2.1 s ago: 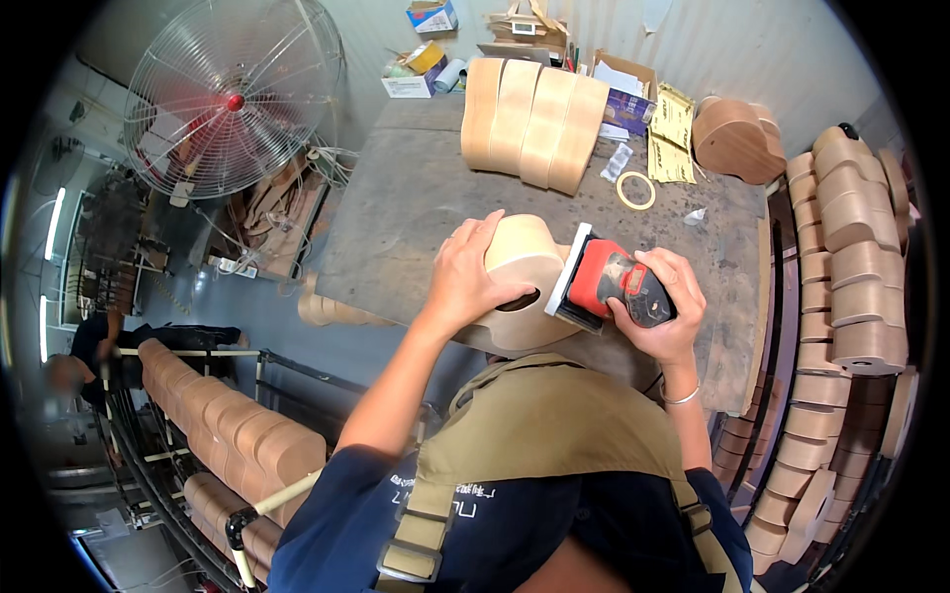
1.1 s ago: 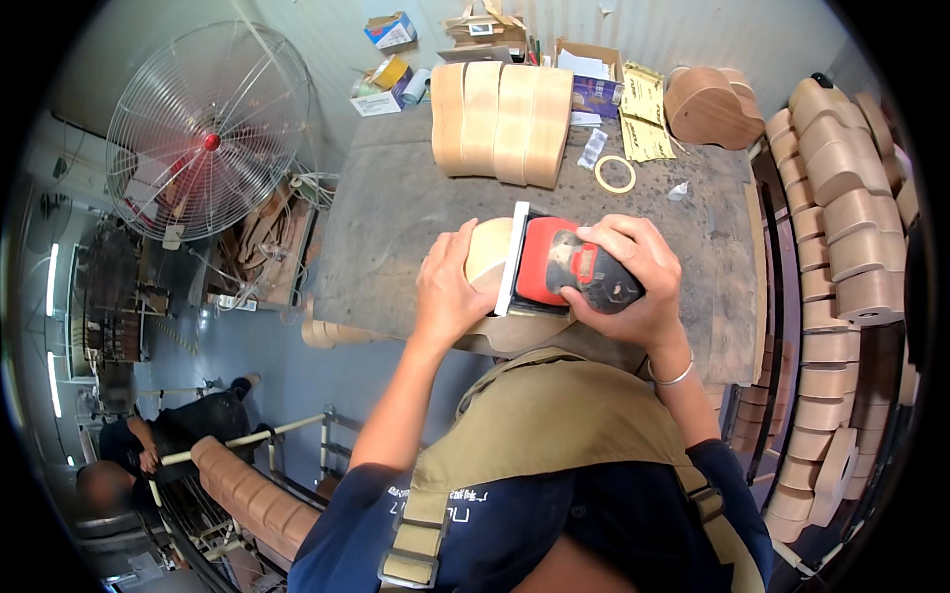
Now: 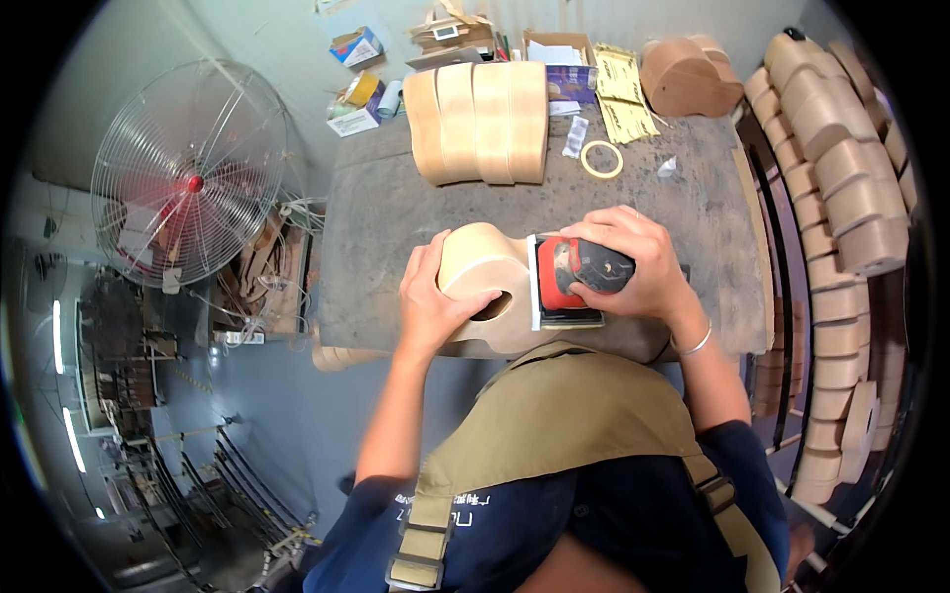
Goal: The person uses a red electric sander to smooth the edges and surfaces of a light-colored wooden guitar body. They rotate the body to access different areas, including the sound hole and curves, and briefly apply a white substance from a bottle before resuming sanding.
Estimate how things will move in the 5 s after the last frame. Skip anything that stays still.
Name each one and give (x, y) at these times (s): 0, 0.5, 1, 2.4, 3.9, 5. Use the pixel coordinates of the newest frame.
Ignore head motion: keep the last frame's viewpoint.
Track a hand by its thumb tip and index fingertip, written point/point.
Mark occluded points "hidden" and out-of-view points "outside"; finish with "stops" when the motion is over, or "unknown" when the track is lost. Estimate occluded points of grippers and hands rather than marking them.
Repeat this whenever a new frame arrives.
light wooden guitar body: (493, 282) (477, 282) (465, 281) (482, 301) (476, 289) (488, 301)
red and black electric sander: (579, 274) (560, 272) (551, 263) (570, 250) (561, 250) (574, 279)
left hand: (495, 291)/(451, 231) (482, 297)/(440, 240) (475, 298)/(431, 242) (470, 309)/(424, 254) (474, 305)/(430, 248) (475, 313)/(433, 255)
right hand: (583, 281)/(573, 231) (566, 277)/(554, 229) (558, 268)/(544, 217) (578, 259)/(579, 205) (570, 261)/(552, 207) (574, 279)/(539, 245)

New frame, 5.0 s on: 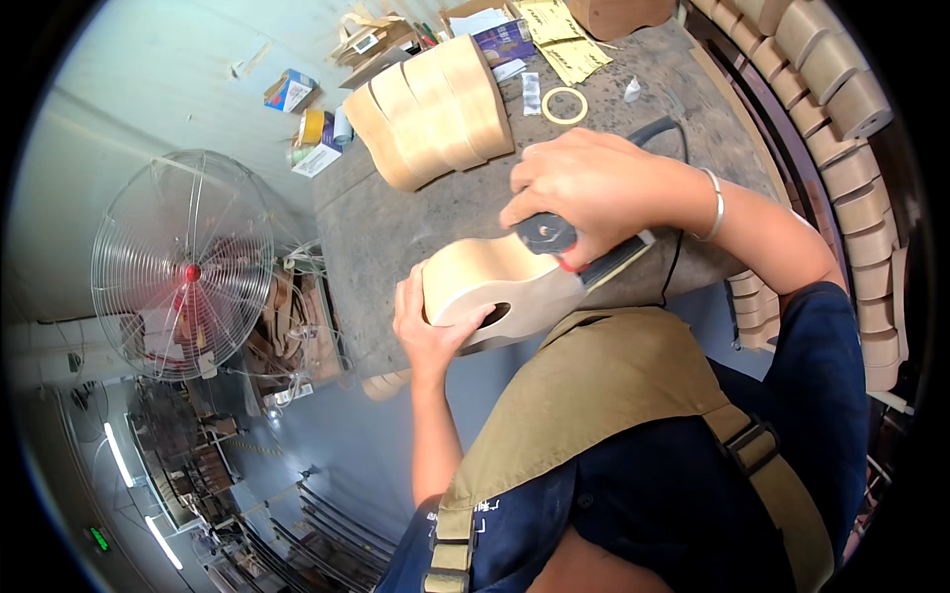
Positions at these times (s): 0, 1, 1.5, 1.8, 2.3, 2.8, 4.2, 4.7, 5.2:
light wooden guitar body: (497, 289) (484, 270) (495, 273) (499, 276) (484, 276) (470, 292) (513, 240) stops
red and black electric sander: (572, 242) (543, 230) (608, 211) (564, 240) (598, 217) (616, 239) (595, 203) (601, 194) (557, 202)
left hand: (488, 305)/(428, 263) (483, 273)/(422, 239) (458, 297)/(404, 269) (480, 292)/(420, 250) (442, 307)/(391, 280) (421, 343)/(387, 306) (512, 266)/(475, 212) (501, 267)/(466, 212) (531, 248)/(496, 189)
right hand: (571, 242)/(524, 219) (564, 256)/(526, 219) (620, 218)/(592, 182) (585, 248)/(543, 216) (609, 215)/(599, 171) (627, 239)/(621, 195) (621, 226)/(577, 189) (619, 205)/(586, 163) (588, 252)/(540, 236)

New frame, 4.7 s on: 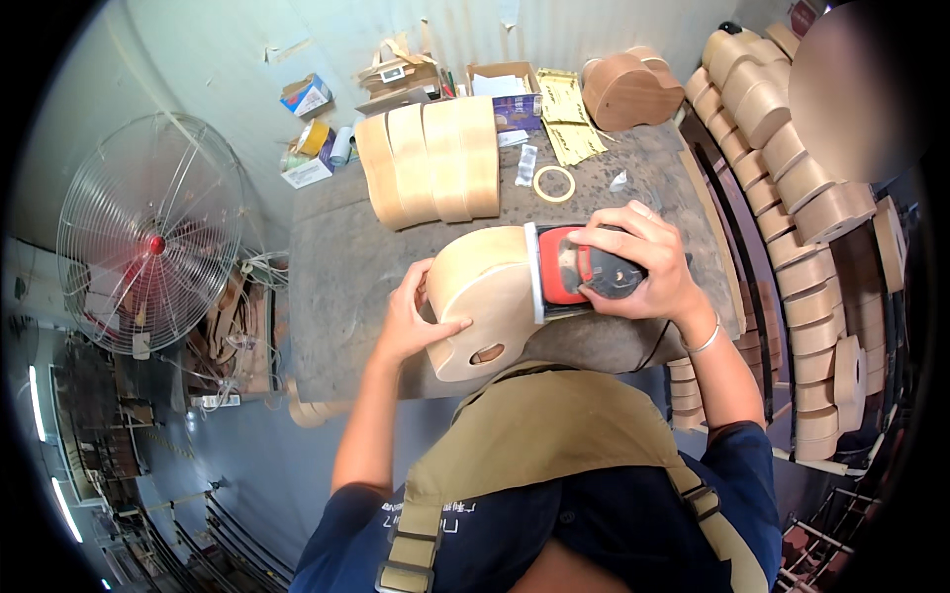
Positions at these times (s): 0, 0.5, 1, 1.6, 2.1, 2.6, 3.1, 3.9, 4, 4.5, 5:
light wooden guitar body: (484, 296) (486, 299) (471, 304) (469, 306) (470, 309) (469, 301) (459, 295) (494, 301) (496, 301) (524, 301) (530, 275)
red and black electric sander: (583, 268) (545, 268) (568, 275) (541, 281) (545, 285) (567, 273) (605, 306) (622, 319) (625, 317) (634, 283) (640, 253)
left hand: (470, 320)/(445, 262) (500, 307)/(478, 247) (456, 337)/(437, 275) (466, 329)/(447, 266) (466, 332)/(449, 271) (447, 333)/(429, 272) (416, 318)/(395, 273) (443, 293)/(428, 261) (445, 292)/(430, 260) (493, 286)/(471, 234) (505, 287)/(493, 243)
right hand: (595, 281)/(578, 240) (562, 317)/(528, 296) (582, 293)/(560, 247) (556, 308)/(525, 276) (567, 305)/(532, 262) (577, 281)/(556, 242) (613, 305)/(621, 270) (632, 319)/(639, 289) (634, 317)/(640, 288) (625, 276)/(631, 248) (568, 251)/(567, 213)

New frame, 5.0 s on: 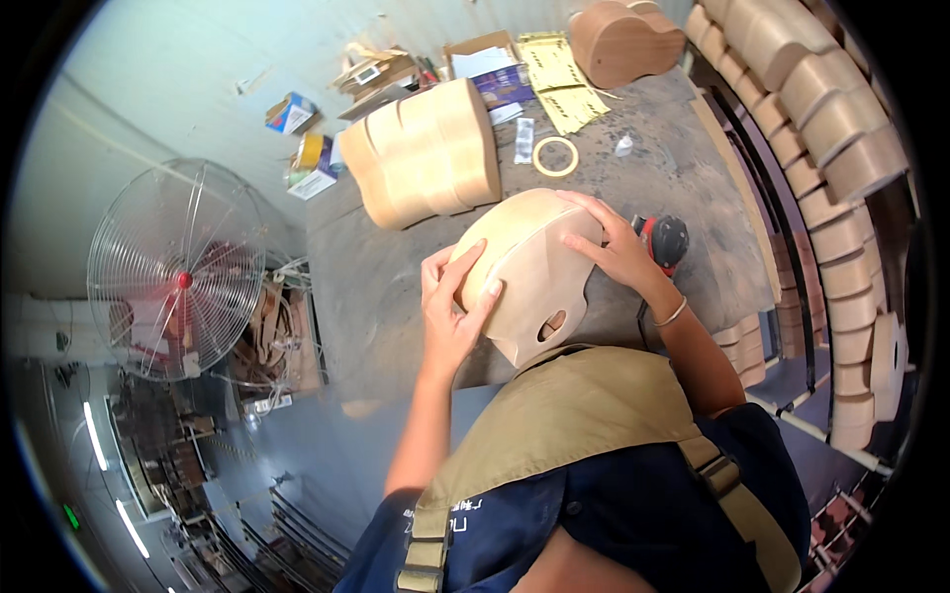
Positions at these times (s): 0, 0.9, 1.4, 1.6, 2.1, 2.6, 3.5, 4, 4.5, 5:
light wooden guitar body: (527, 270) (512, 273) (516, 270) (514, 266) (525, 263) (527, 263) (526, 263) (523, 262) (518, 265) (500, 273)
small white glue bottle: (623, 145) (623, 145) (627, 149) (628, 150) (562, 222) (544, 246) (548, 244) (633, 173) (628, 181) (628, 181)
left hand: (498, 288)/(480, 243) (466, 284)/(460, 250) (473, 277)/(459, 255) (485, 284)/(463, 247) (520, 277)/(481, 227) (524, 274)/(486, 222) (523, 275)/(485, 223) (510, 274)/(470, 227) (503, 285)/(458, 242) (508, 301)/(457, 266)
right hand: (568, 238)/(564, 195) (544, 244)/(535, 200) (621, 160)/(640, 144) (618, 158)/(631, 141) (563, 237)/(559, 203) (553, 257)/(548, 233) (558, 257)/(554, 237) (633, 180)/(636, 169) (646, 190)/(640, 170) (540, 142)/(522, 139)

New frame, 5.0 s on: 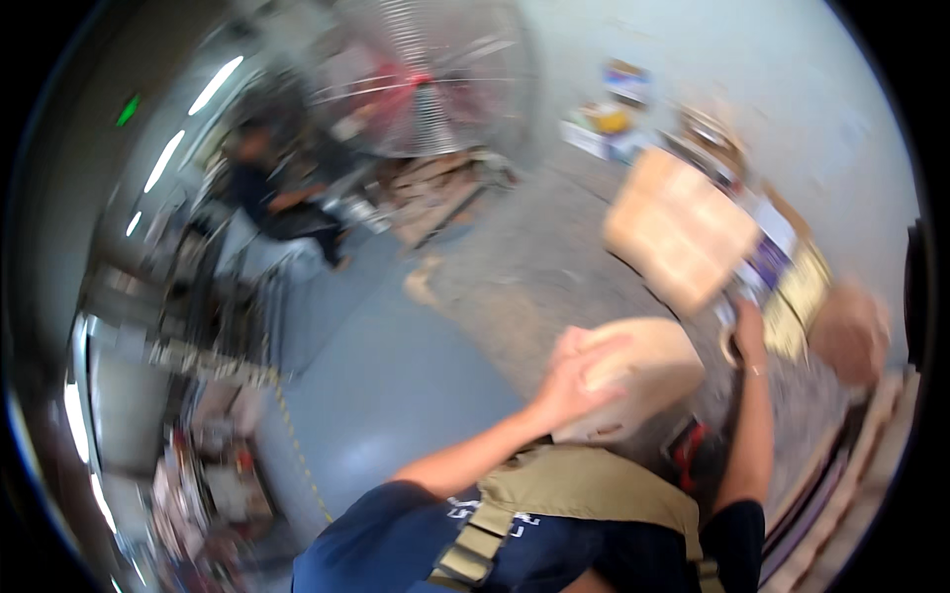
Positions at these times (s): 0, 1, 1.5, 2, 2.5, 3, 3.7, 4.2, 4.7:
light wooden guitar body: (635, 375) (615, 371) (619, 375) (632, 376) (629, 374) (628, 366) (627, 372) stops
small folded sandpaper strip: (726, 310) (674, 342) (624, 318) (658, 324) (638, 342) (638, 337) (651, 324) (624, 331) (598, 337)
left hand: (616, 394)/(622, 337) (620, 365)/(616, 308) (615, 363)/(607, 301) (638, 364)/(610, 300) (648, 355)/(602, 291) (645, 356)/(601, 289) (643, 359)/(595, 290) (627, 365)/(584, 291) (617, 364)/(575, 288)
right hand: (738, 316)/(731, 300) (666, 353)/(682, 320) (623, 360)/(625, 321) (648, 354)/(646, 319) (645, 361)/(642, 333) (649, 354)/(648, 320) (651, 356)/(647, 327) (633, 368)/(635, 338) (615, 372)/(616, 337)

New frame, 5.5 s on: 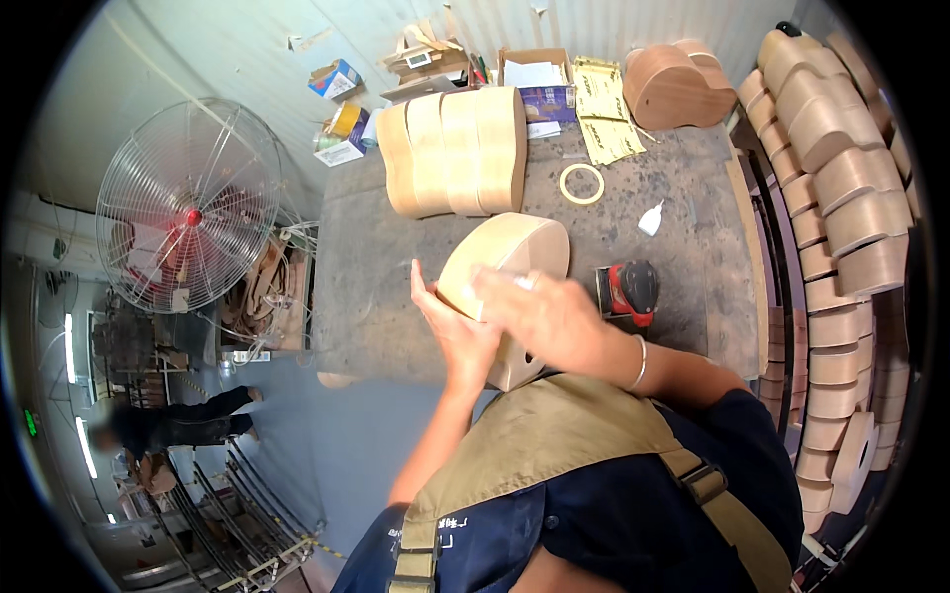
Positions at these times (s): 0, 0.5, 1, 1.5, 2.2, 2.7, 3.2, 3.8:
light wooden guitar body: (508, 289) (501, 297) (481, 304) (478, 309) (497, 302) (514, 298) stops
small white glue bottle: (650, 219) (650, 219) (650, 219) (650, 219) (650, 219) (643, 203) (564, 313) (561, 313)
small folded sandpaper strip: (526, 241) (561, 222) (610, 206) hidden hidden hidden hidden hidden
left hand: (502, 293)/(413, 265) (484, 311)/(430, 261) (453, 332)/(437, 295) (448, 337)/(424, 310) (466, 335)/(454, 302) (512, 330)/(441, 286) (520, 328)/(449, 283) (521, 330)/(450, 283)
right hand: (512, 305)/(486, 282) (562, 226)/(558, 207) (583, 250)/(588, 219) (609, 274)/(620, 240) (655, 215)/(671, 217) (638, 208)/(646, 198) (569, 323)/(568, 297) (565, 320)/(563, 295)

